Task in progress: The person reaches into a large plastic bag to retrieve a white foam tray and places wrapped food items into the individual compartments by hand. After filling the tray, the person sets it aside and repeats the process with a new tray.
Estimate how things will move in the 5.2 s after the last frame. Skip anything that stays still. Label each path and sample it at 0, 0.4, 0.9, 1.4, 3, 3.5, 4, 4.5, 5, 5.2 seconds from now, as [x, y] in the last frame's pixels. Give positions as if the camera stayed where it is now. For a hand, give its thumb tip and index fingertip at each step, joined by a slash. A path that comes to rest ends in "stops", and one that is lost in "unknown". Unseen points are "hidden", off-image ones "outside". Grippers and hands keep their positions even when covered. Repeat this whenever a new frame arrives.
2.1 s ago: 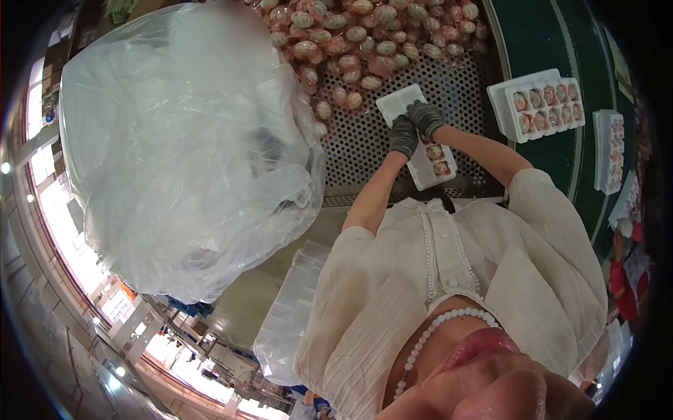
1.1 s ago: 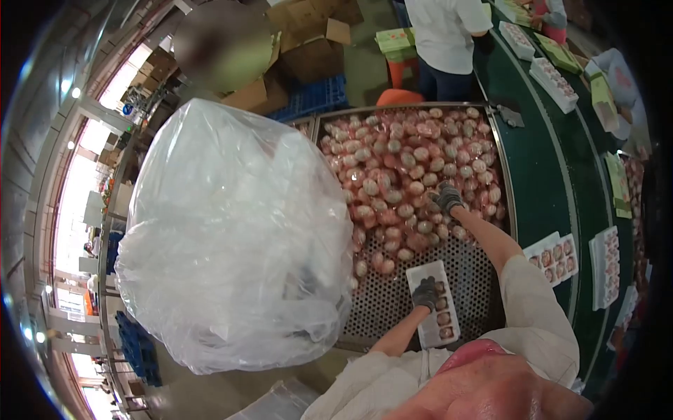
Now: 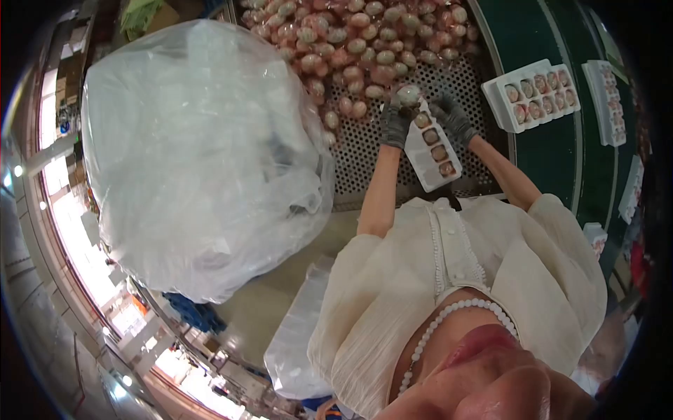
plastic-wrapped egg: [408, 96] [416, 112] [413, 106] hidden hidden hidden hidden hidden [410, 114] [410, 114]
plastic-wrapped egg: [331, 120] [331, 120] [331, 120] [331, 120] [341, 128] [392, 118] [394, 123] [403, 129] [411, 135] [409, 133]
left hand: [408, 103]/[407, 96] [403, 110]/[405, 110] [405, 108]/[401, 105] [411, 117]/[409, 109] [341, 122]/[343, 119] [386, 123]/[389, 121] [388, 123]/[390, 120] [383, 115]/[380, 112] [396, 136]/[397, 132] [399, 139]/[398, 136]
right hand: [431, 112]/[428, 111] [422, 112]/[421, 102] [416, 108]/[418, 95] [413, 117]/[407, 105] [404, 111]/[404, 105] [391, 122]/[395, 110] [396, 118]/[398, 117] [407, 102]/[398, 99] [410, 142]/[411, 124] [404, 139]/[409, 124]

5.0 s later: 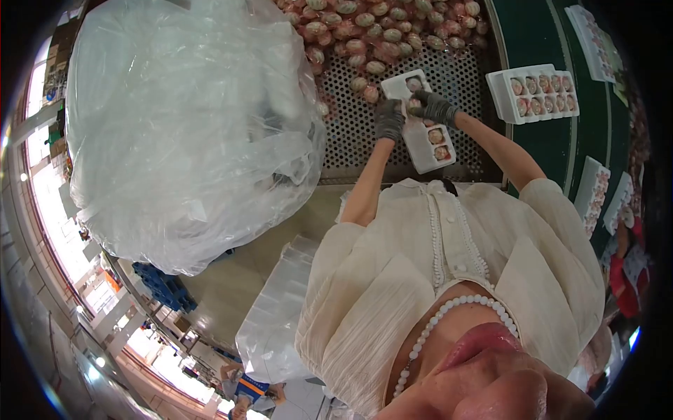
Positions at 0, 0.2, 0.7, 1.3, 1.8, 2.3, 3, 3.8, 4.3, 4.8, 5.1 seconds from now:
plastic-wrapped egg: [412, 105] [410, 103] [390, 82] [391, 85] [395, 85] [399, 86] stops
plastic-wrapped egg: [359, 84] [359, 84] [359, 84] [359, 84] [359, 84] [361, 79] [352, 80] [411, 109] [408, 113] [411, 105] [406, 104]
left hand: [396, 105]/[397, 101] [399, 107]/[398, 104] [388, 95]/[386, 83] [392, 99]/[391, 91] [395, 99]/[392, 96] [366, 86]/[354, 77] [353, 87]/[351, 87] [408, 110]/[410, 106] [400, 107]/[402, 108] [405, 107]/[403, 103] [405, 114]/[402, 105]
right hand: [411, 111]/[412, 95] [405, 108]/[410, 95] [394, 87]/[401, 82] [399, 89]/[403, 86] [404, 93]/[408, 92] [405, 88]/[412, 89] [400, 85]/[402, 86] [416, 119]/[422, 105] [414, 126]/[413, 105] [413, 120]/[412, 102] [408, 112]/[409, 99]

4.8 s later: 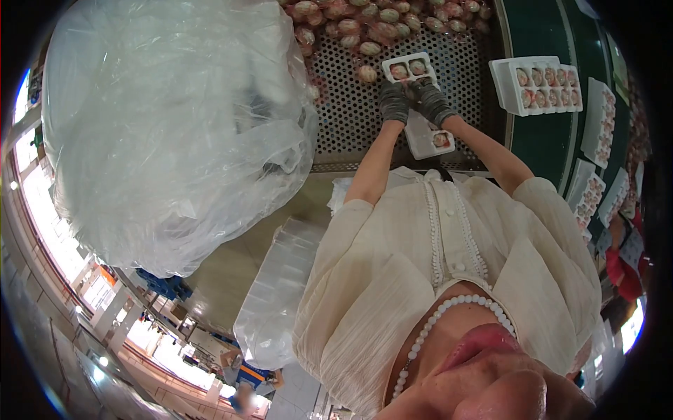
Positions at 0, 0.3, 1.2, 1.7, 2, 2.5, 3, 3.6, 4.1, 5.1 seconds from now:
plastic-wrapped egg: [366, 73] [366, 73] [365, 74] [367, 81] [407, 118] [424, 119] [421, 113] [414, 110] stops
left hand: [401, 91]/[398, 87] [400, 98]/[398, 89] [361, 75]/[349, 74] [359, 94]/[356, 95] [398, 123]/[396, 121] [413, 116]/[408, 113] [412, 115]/[406, 110] [405, 117]/[404, 109] [409, 117]/[407, 110] [350, 97]/[333, 91]
right hand: [409, 105]/[408, 87] [404, 97]/[405, 83] [404, 94]/[406, 87] [400, 98]/[401, 90] [414, 133]/[412, 107] [425, 128]/[419, 111] [422, 128]/[415, 114] [415, 118]/[414, 106] [413, 111]/[414, 102] [413, 112]/[416, 107]

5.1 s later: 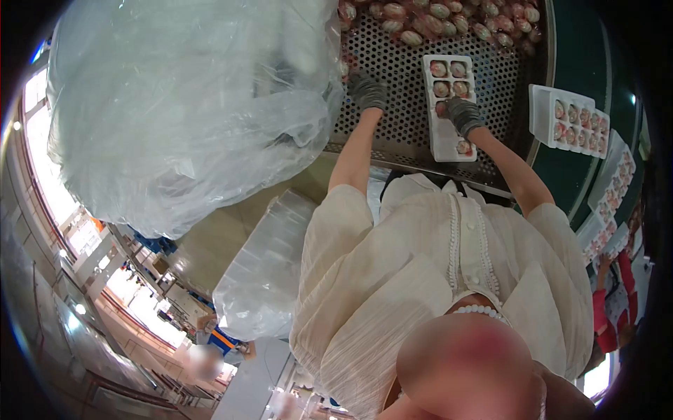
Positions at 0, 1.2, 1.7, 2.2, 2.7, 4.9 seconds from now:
white foam tray: [450, 108] [454, 113] [454, 113] [454, 113] [453, 110] [460, 92]
plastic-wrapped egg: [346, 71] [450, 124] [452, 133] [447, 133] [443, 128] [450, 110]
left hand: [382, 82]/[365, 72] [439, 128]/[440, 120] [440, 145]/[442, 133] [441, 143]/[443, 131] [432, 120]/[433, 115] [445, 130]/[442, 123]
right hand: [444, 113]/[448, 109] [446, 131]/[456, 119] [452, 136]/[456, 131] [450, 133]/[450, 131] [447, 131]/[448, 131] [450, 158]/[454, 135]

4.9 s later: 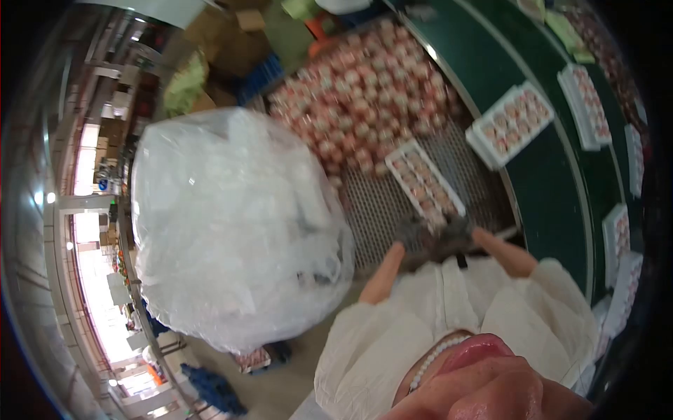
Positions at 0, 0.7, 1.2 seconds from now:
right hand: [437, 238]/[435, 221] [432, 224]/[438, 206] [443, 224]/[440, 214]

